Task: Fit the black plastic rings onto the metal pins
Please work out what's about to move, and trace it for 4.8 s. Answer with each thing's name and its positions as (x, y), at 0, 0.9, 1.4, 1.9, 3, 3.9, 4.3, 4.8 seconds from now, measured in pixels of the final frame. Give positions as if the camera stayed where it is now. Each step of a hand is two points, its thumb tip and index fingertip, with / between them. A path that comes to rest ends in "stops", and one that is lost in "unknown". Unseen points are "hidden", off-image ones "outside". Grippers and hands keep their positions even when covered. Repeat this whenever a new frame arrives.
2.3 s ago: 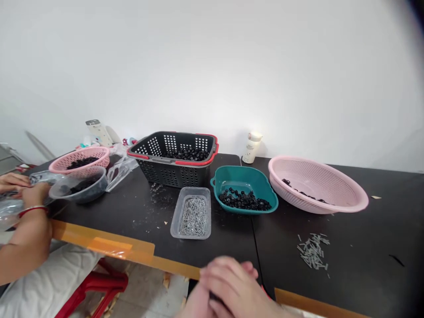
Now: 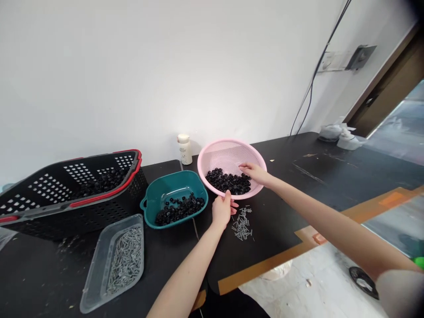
handful of black plastic caps: hidden hidden hidden hidden (243, 173) (262, 203) (253, 207) (252, 216)
left hand: (229, 190)/(234, 200) (230, 184)/(234, 192) (231, 185)/(234, 193) (229, 183)/(233, 192) (240, 180)/(245, 180) (256, 196)/(256, 195) (248, 199)/(247, 196) (263, 249)/(239, 209)
right hand: (236, 171)/(235, 170) (216, 177)/(216, 179) unknown

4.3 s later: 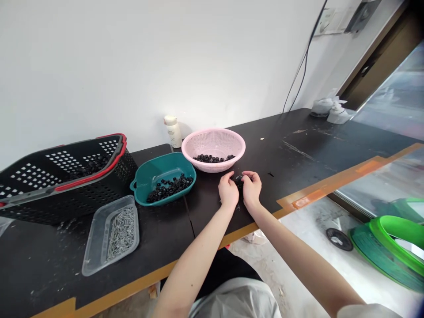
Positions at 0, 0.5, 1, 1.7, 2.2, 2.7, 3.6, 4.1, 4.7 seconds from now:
handful of black plastic caps: (239, 181) (238, 189) (235, 194) stops
small black plastic ring: hidden hidden hidden hidden hidden hidden (169, 227) (165, 229) (170, 239)
metal pin: hidden hidden hidden hidden hidden hidden (182, 221) (172, 227) (168, 235)
left hand: (234, 174)/(235, 172) (246, 216)/(227, 184) (250, 208)/(230, 180) (223, 207)/(223, 199) (166, 187)/(165, 184) (172, 183)/(170, 180) (168, 228)/(171, 218) (163, 231)/(167, 223) (169, 241)/(171, 235)
right hand: (244, 171)/(243, 172) (241, 167)/(240, 166) (227, 176)/(224, 174) (231, 181)/(227, 181) (221, 191)/(223, 191) (219, 194)/(224, 195) (183, 221)/(182, 216) (176, 224)/(176, 218) (172, 236)/(169, 240)

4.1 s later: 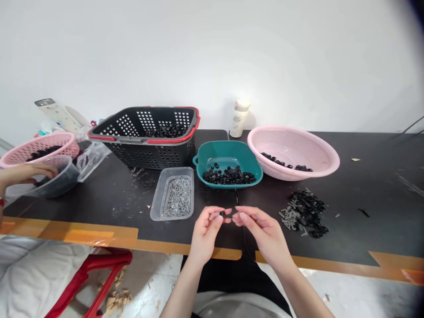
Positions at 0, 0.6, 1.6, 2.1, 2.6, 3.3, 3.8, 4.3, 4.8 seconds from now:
small black plastic ring: (223, 215) (230, 228) (249, 241) (233, 224) (237, 224) (249, 235) (248, 233) (249, 241) (244, 244)
metal pin: (232, 216) (233, 224) (253, 242) (236, 223) (240, 224) (250, 234) hidden hidden hidden
black plastic cap: hidden hidden hidden (300, 227) (302, 224) (256, 232) (253, 231) (253, 242) (248, 247)
left hand: (222, 215)/(223, 209) (230, 229)/(230, 224) (251, 239)/(251, 239) (235, 223)/(231, 220) (237, 224)/(234, 221) (251, 241)/(253, 232) (250, 236)/(250, 234) (261, 250)/(254, 233) (253, 249)/(255, 236)
right hand: (240, 216)/(236, 209) (237, 227)/(233, 229) (257, 244)/(254, 244) (299, 228)/(297, 223) (302, 228)/(299, 218) (255, 240)/(259, 227) (251, 237)/(256, 229) (258, 247)/(255, 237) (256, 246)/(248, 260)

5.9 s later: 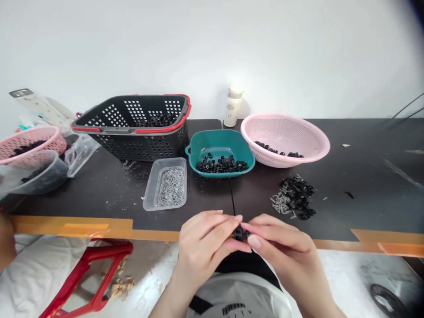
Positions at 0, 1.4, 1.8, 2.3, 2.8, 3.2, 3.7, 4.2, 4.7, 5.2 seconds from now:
small black plastic ring: (237, 233) (238, 235) (229, 232) (228, 228) (209, 214) (206, 203) (214, 210) (225, 221) (214, 208) (207, 200)
black plastic cap: (240, 234) (240, 236) (231, 232) (229, 228) (211, 214) (207, 203) (215, 210) (227, 221) (215, 208) (207, 200)
metal pin: hidden hidden hidden hidden hidden hidden (271, 189) (243, 204) (234, 207) (234, 207)
left hand: (248, 242)/(244, 223) (252, 244)/(245, 227) (243, 239)/(239, 225) (235, 230)/(235, 224) (213, 215)/(216, 212) (208, 203)/(211, 202) (210, 203)/(212, 204) (227, 224)/(223, 218) (206, 205)/(208, 197) (210, 157)/(208, 153)
right hand: (244, 239)/(242, 231) (245, 236)/(236, 237) (234, 230)/(232, 235) (230, 226)/(227, 232) (258, 209)/(252, 203) (282, 190)/(277, 191) (275, 188)/(272, 190) (246, 203)/(242, 205) (238, 209)/(232, 210) (239, 209)/(233, 210)

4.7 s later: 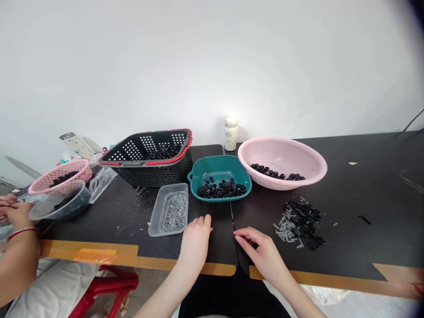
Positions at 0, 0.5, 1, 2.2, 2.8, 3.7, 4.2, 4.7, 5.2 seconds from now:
small black plastic ring: (214, 235) (209, 226) stops
black plastic cap: (214, 235) (209, 226) stops
metal pin: (235, 234) (235, 234) (239, 230) (212, 247) (243, 245) (224, 249) (223, 240) (220, 248) (218, 250)
small black plastic ring: hidden hidden (220, 180) (210, 248) (241, 245) (220, 251) (221, 241) (218, 250) (216, 253)
black plastic cap: hidden hidden hidden hidden (294, 204) (238, 233) (224, 236) (226, 238) (223, 243)
left hand: (208, 231)/(210, 223) (211, 182)/(209, 178) (223, 184)/(219, 183) (206, 247)/(210, 248) (241, 243)/(243, 243) (230, 252)/(220, 250) (228, 243)/(222, 245) (227, 250)/(220, 254) (224, 253)/(217, 254)
right hand: (239, 236)/(234, 238) (239, 236)/(233, 238) (243, 232)/(238, 231) (217, 251)/(217, 256) (300, 207)/(297, 203) (240, 226)/(236, 229) (228, 229)/(226, 235) (229, 231)/(229, 237) (226, 233)/(223, 240)

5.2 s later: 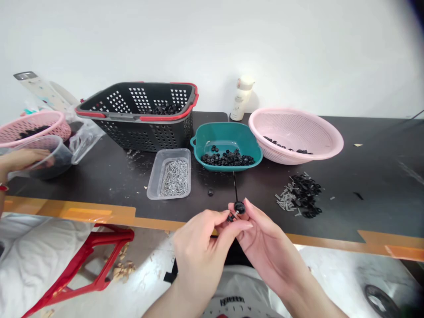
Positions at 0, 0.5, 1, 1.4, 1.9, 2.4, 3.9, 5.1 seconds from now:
small black plastic ring: (231, 217) (230, 218) (235, 224) (236, 224) (236, 224) (240, 224) (239, 225) (244, 224)
black plastic cap: (239, 208) (237, 214) (240, 220) (241, 221) (241, 220) (245, 220) (244, 222) (249, 224)
left hand: (241, 217)/(232, 218) (241, 219)/(231, 218) (253, 228)/(245, 228) (252, 228)/(240, 224) (246, 227)/(233, 228) (254, 230)/(241, 227) (257, 230)/(236, 238) (262, 234)/(251, 213)
right hand: (244, 198)/(239, 205) (245, 212)/(241, 214) (247, 218)/(247, 217) (250, 220)/(247, 221) (250, 221)/(252, 220) (254, 221)/(255, 222) (249, 221)/(251, 223) (259, 221)/(256, 213)

